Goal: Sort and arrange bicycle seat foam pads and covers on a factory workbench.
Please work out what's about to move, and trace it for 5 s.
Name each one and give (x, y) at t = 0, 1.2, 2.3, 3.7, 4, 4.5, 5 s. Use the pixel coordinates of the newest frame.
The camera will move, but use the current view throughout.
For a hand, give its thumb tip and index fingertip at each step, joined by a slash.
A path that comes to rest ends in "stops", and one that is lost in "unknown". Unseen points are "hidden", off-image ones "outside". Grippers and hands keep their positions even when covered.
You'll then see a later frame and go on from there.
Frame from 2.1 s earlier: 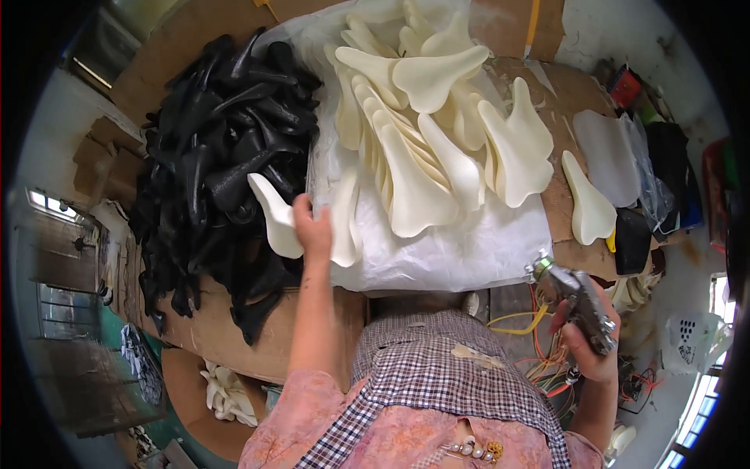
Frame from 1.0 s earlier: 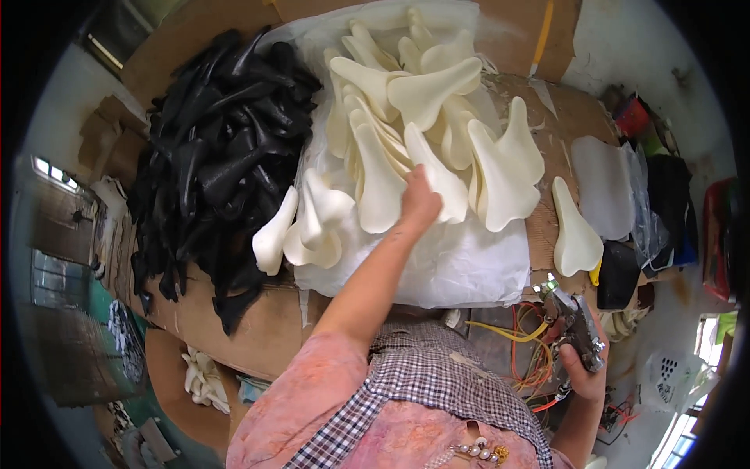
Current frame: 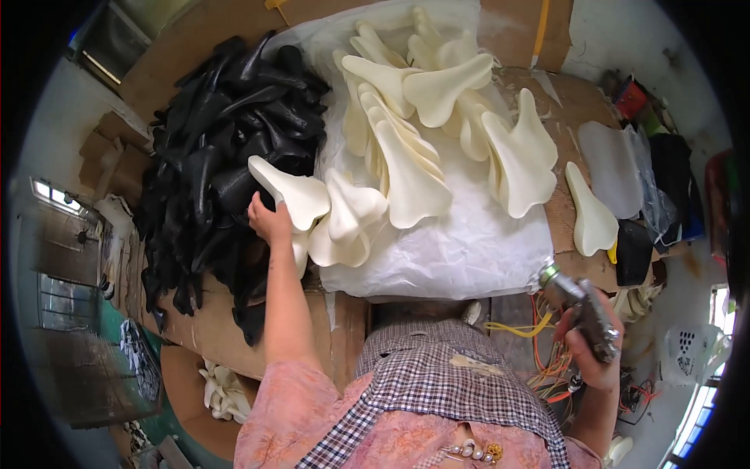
metal spray gun: (584, 312) (640, 251) (583, 210) (593, 208) (603, 207) (641, 264) (546, 265)
cream foam saddle pad: (519, 172) (531, 180) (300, 183) stops
cream foam saddle pad: (384, 82) (384, 82) (391, 87) (338, 169) stops
cream foam saddle pad: (443, 88) (443, 88) (443, 88) (431, 112) (387, 54) (437, 132) (439, 151)
left hand: (284, 203)/(262, 194) (505, 186)/(496, 183) (358, 71)/(342, 72) (399, 100)/(402, 94) (367, 67)/(367, 60) (417, 131)/(414, 131) (413, 140)/(409, 137)
right hand: (567, 338)/(580, 287) (637, 267)/(632, 236) (574, 227)/(576, 195) (590, 229)/(586, 195) (598, 236)/(595, 191) (632, 290)/(631, 244) (544, 288)/(548, 253)

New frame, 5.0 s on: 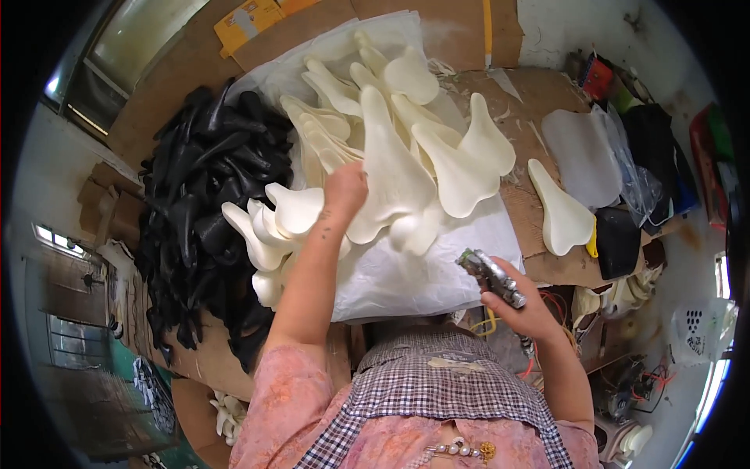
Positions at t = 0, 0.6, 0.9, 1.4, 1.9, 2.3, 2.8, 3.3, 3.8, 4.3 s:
metal spray gun: (492, 278) (569, 320) (530, 350) (504, 351) (574, 318) (592, 270) (633, 198) (638, 173) (522, 229) hidden
cream foam saddle pad: (389, 176) (367, 181) (352, 202) (330, 187) (398, 221) (396, 226) (453, 193) (435, 158) (480, 145) (291, 202)
cream foam saddle pad: (457, 176) (457, 176) (457, 176) (457, 176) (457, 176) (457, 176) (477, 173) (472, 139) (503, 117) hidden
cream foam saddle pad: (416, 231) (416, 231) (416, 231) (416, 231) (416, 231) (377, 180) (405, 155) hidden hidden hidden
left hand: (357, 172)/(355, 169) (339, 194)/(336, 192) (329, 213)/(329, 210) (313, 206)/(316, 203) (373, 222)/(355, 210) (378, 234)/(365, 220) (445, 188)/(444, 188) (427, 157)/(433, 155) (469, 149)/(463, 148) (286, 212)/(281, 207)
right hand: (491, 302)/(494, 264) (558, 355)/(563, 290) (532, 374)/(534, 322) (512, 366)/(518, 321) (580, 341)/(593, 290) (590, 304)/(594, 258) (632, 245)/(632, 213) (637, 218)/(634, 195) (515, 245)/(520, 223) (321, 203)/(303, 167)

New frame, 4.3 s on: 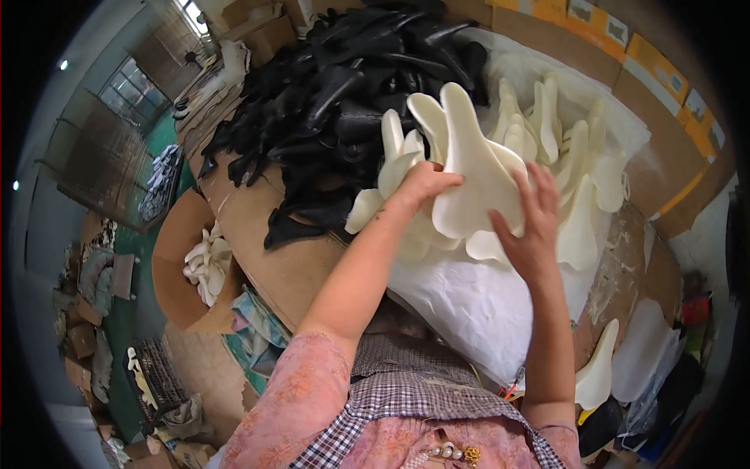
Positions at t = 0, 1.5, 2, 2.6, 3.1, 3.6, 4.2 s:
cream foam saddle pad: (363, 211) (373, 180) (376, 177) hidden hidden hidden hidden
cream foam saddle pad: (391, 143) (391, 143) (418, 150) hidden hidden hidden hidden
cream foam saddle pad: (471, 176) (501, 202) (507, 212) (534, 238) (181, 212) hidden hidden
cream foam saddle pad: hidden hidden hidden (400, 148) (400, 148) (437, 168) (425, 213)
cream foam saddle pad: hidden hidden hidden (381, 193) (381, 193) (381, 193) (367, 250)
left hand: (464, 181)/(457, 169) (366, 190)/(387, 191) (381, 193)/(402, 193) (434, 225)/(446, 200) (127, 203)/(120, 199) (332, 239)/(333, 233) (351, 249)/(361, 241)
right hand: (507, 215)/(527, 177) (484, 174)/(493, 177) (491, 184)/(505, 193) (530, 221)/(531, 201) (194, 179)/(208, 170) (451, 164)/(460, 154) (451, 211)/(442, 204)

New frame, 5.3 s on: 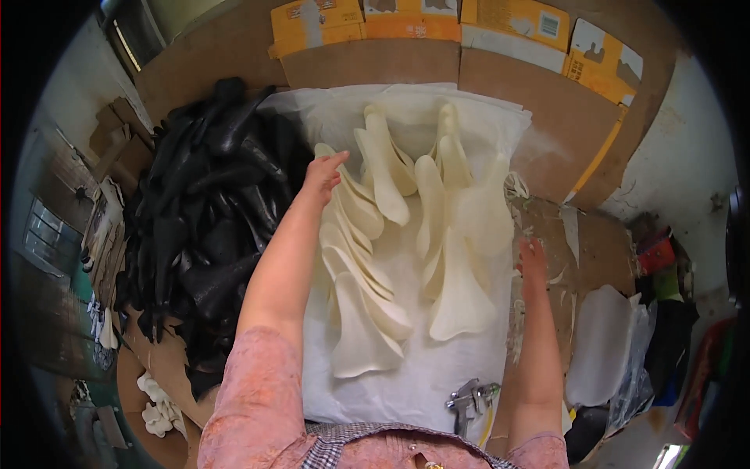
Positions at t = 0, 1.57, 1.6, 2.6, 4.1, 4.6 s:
metal spray gun: (471, 402) (465, 393) (469, 395) outside outside outside
nested stack of cream foam pads: (363, 334) (370, 371) (374, 374) (389, 364) (370, 348) (453, 327)
left hand: (345, 153)/(333, 156) (380, 324)/(350, 308) (378, 329)/(350, 312) (361, 389)/(355, 378) (355, 375)/(343, 350) (434, 349)/(434, 329)
right hand: (524, 241)/(522, 242) (463, 404)/(478, 375) (467, 405)/(485, 377) outside outside outside

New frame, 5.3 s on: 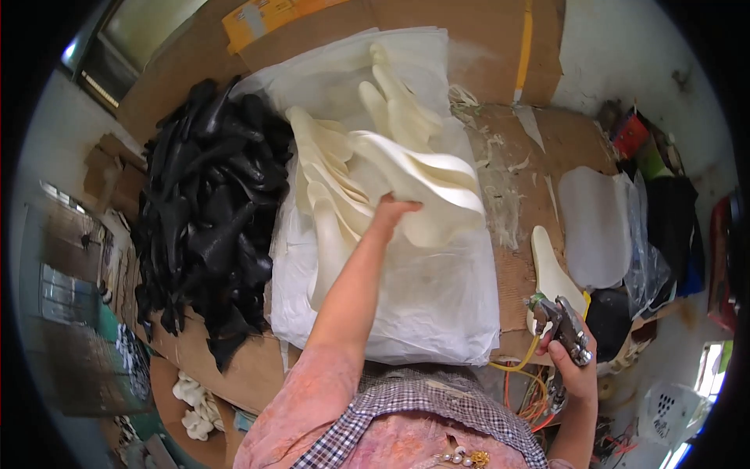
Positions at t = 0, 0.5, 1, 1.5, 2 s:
metal spray gun: (562, 326) (484, 311) (431, 389) (436, 412) (493, 379)
nested stack of cream foam pads: (428, 188) (201, 267) hidden hidden hidden
cream foam saddle pad: (330, 252) (330, 252) (330, 252) (325, 273) (319, 252)
left hand: (415, 206)/(410, 190) (206, 301)/(207, 283) (249, 310)/(246, 297) (320, 282)/(314, 263) (316, 269)/(314, 251)
right hand: (551, 346)/(556, 307) (480, 325)/(476, 308) (418, 410)/(428, 362) (423, 429)/(441, 386) (473, 398)/(496, 349)

